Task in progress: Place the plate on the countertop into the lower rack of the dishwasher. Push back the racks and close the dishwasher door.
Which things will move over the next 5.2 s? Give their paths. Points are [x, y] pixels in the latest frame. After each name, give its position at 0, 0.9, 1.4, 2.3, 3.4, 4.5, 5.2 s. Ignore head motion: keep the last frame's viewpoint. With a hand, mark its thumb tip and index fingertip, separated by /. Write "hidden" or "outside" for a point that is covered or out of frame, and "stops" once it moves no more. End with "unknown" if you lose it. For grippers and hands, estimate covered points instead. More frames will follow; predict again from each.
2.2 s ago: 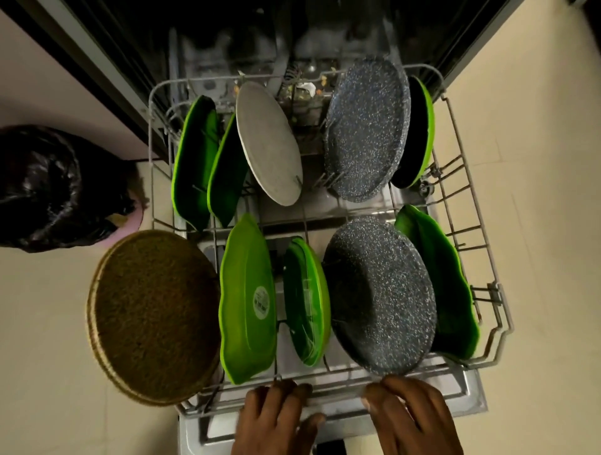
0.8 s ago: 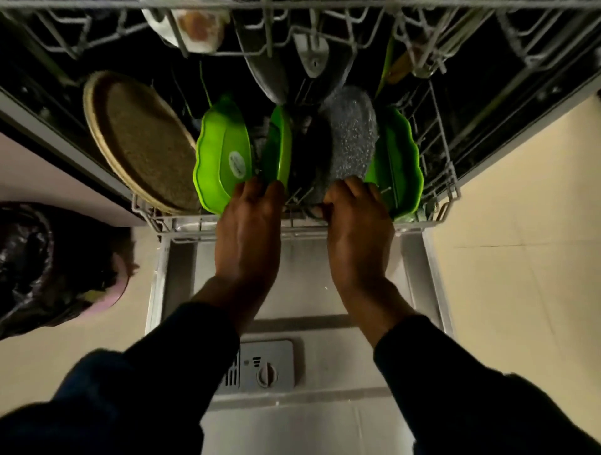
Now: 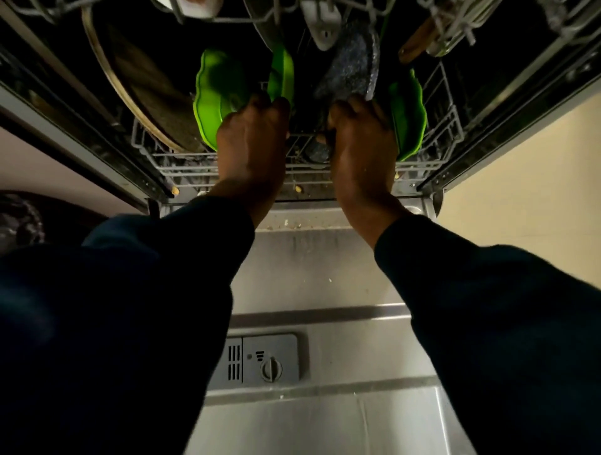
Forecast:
steel dishwasher door: [308, 352] [308, 352] [305, 354] [337, 297] outside hidden hidden
left hand: [271, 116]/[272, 112] outside outside unknown
right hand: [335, 133]/[330, 127] outside outside unknown

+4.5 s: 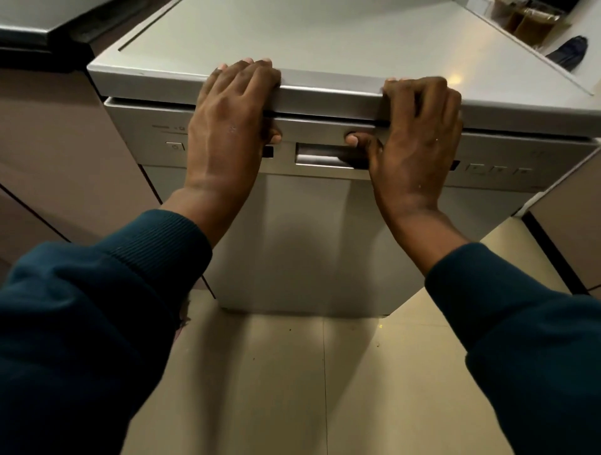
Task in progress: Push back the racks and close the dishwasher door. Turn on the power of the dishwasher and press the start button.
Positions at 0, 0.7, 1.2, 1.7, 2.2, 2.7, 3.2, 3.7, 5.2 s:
steel dishwasher door: [315, 211] [317, 213] [315, 237] stops
left hand: [272, 116]/[273, 76] [273, 121]/[276, 78] [268, 83]/[278, 72] [260, 23]/outside [246, 32]/[251, 20] outside outside outside outside
right hand: [356, 127]/[392, 90] [374, 117]/[387, 103] [406, 109]/[392, 101] [319, 24]/outside [325, 30]/[294, 12] outside outside outside outside

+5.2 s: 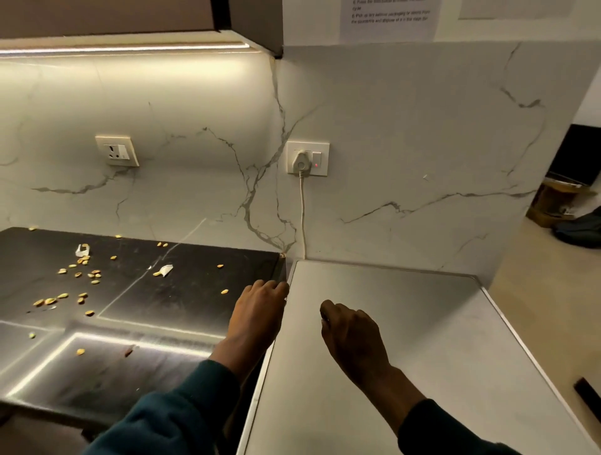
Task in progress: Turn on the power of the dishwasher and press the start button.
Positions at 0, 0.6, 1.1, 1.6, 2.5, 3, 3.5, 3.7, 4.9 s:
left hand: [289, 294]/[290, 290] outside outside outside outside outside outside outside outside
right hand: [329, 326]/[330, 326] outside outside outside outside outside outside outside outside

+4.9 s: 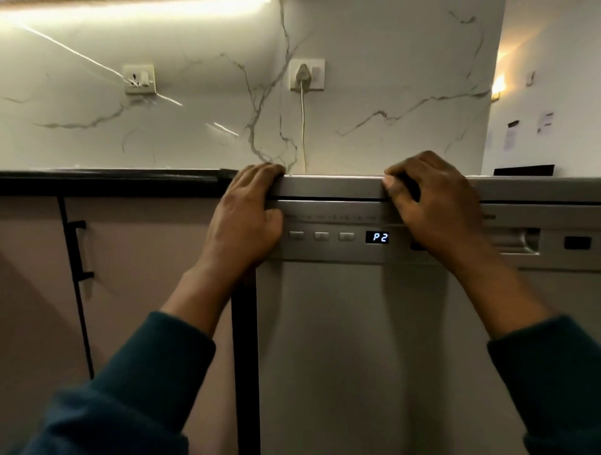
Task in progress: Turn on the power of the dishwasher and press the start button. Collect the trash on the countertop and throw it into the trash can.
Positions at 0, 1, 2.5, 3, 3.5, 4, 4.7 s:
left hand: [272, 205]/[282, 165] outside [64, 143]/[78, 143] [68, 138]/[83, 130] [24, 147]/[42, 141] [4, 137]/[31, 133] [23, 197]/[52, 189]
right hand: [393, 174]/[393, 176] [224, 68]/[225, 31] [116, 165]/[112, 157] [68, 122]/[53, 113] [137, 164]/[131, 165] [114, 157]/[109, 156] [71, 150]/[64, 158]

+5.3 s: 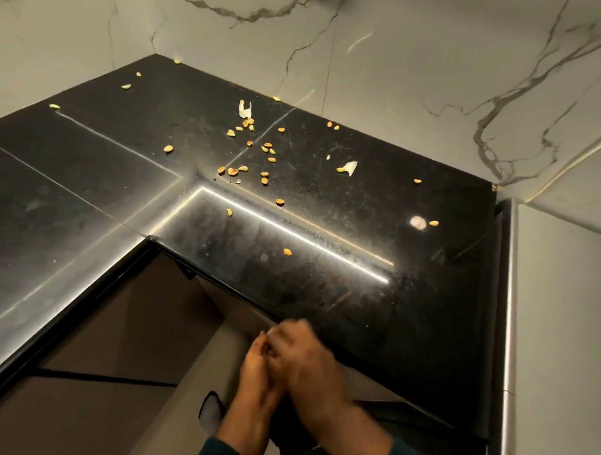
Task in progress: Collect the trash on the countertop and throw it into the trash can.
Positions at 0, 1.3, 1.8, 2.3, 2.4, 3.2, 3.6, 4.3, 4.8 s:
bunch of pistachio shells: [250, 153] [250, 153] [250, 153] [187, 219] [192, 218] [217, 201] [206, 201] [193, 190] [209, 190]
left hand: [260, 333]/[280, 332] [220, 313]/[241, 308] [194, 266]/[207, 262] [159, 182]/[169, 179] [164, 179]/[173, 175] [199, 163]/[207, 159] [191, 164]/[203, 161] [176, 155]/[187, 150] [191, 150]/[202, 148]
right hand: [274, 349]/[267, 338] [247, 291]/[241, 288] [276, 207]/[274, 199] [208, 223]/[206, 214] [214, 221]/[211, 214] [215, 152]/[203, 143] [257, 181]/[251, 180] [224, 176]/[213, 157] [221, 156]/[215, 151]

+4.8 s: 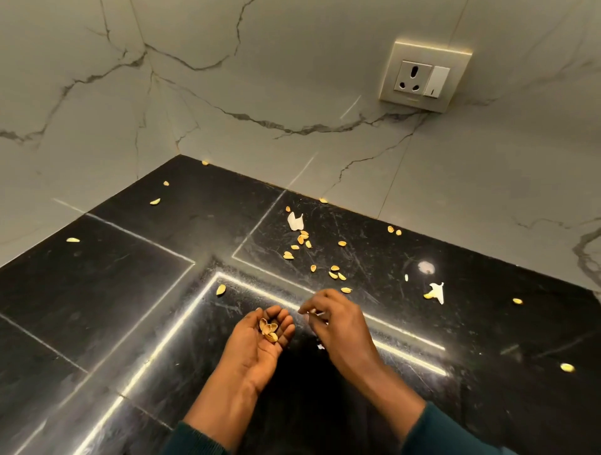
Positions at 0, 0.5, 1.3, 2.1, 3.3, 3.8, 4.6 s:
bunch of pistachio shells: [269, 330] [279, 317] [296, 340] [194, 329] [256, 295] [276, 309] [306, 326]
white torn scrap: [296, 221] [296, 221] [296, 221] [296, 221] [292, 227] [325, 278] [303, 307]
left hand: [264, 308]/[282, 310] [274, 294]/[291, 293] [293, 316]/[315, 319] [180, 305]/[193, 300] [248, 262]/[260, 259] [270, 277]/[283, 275] [307, 291]/[319, 290]
right hand: [306, 316]/[299, 311] [328, 272]/[322, 257] [340, 301]/[335, 296] [211, 307]/[199, 291] [275, 226]/[279, 215] [319, 296]/[315, 290] [333, 282]/[325, 276]

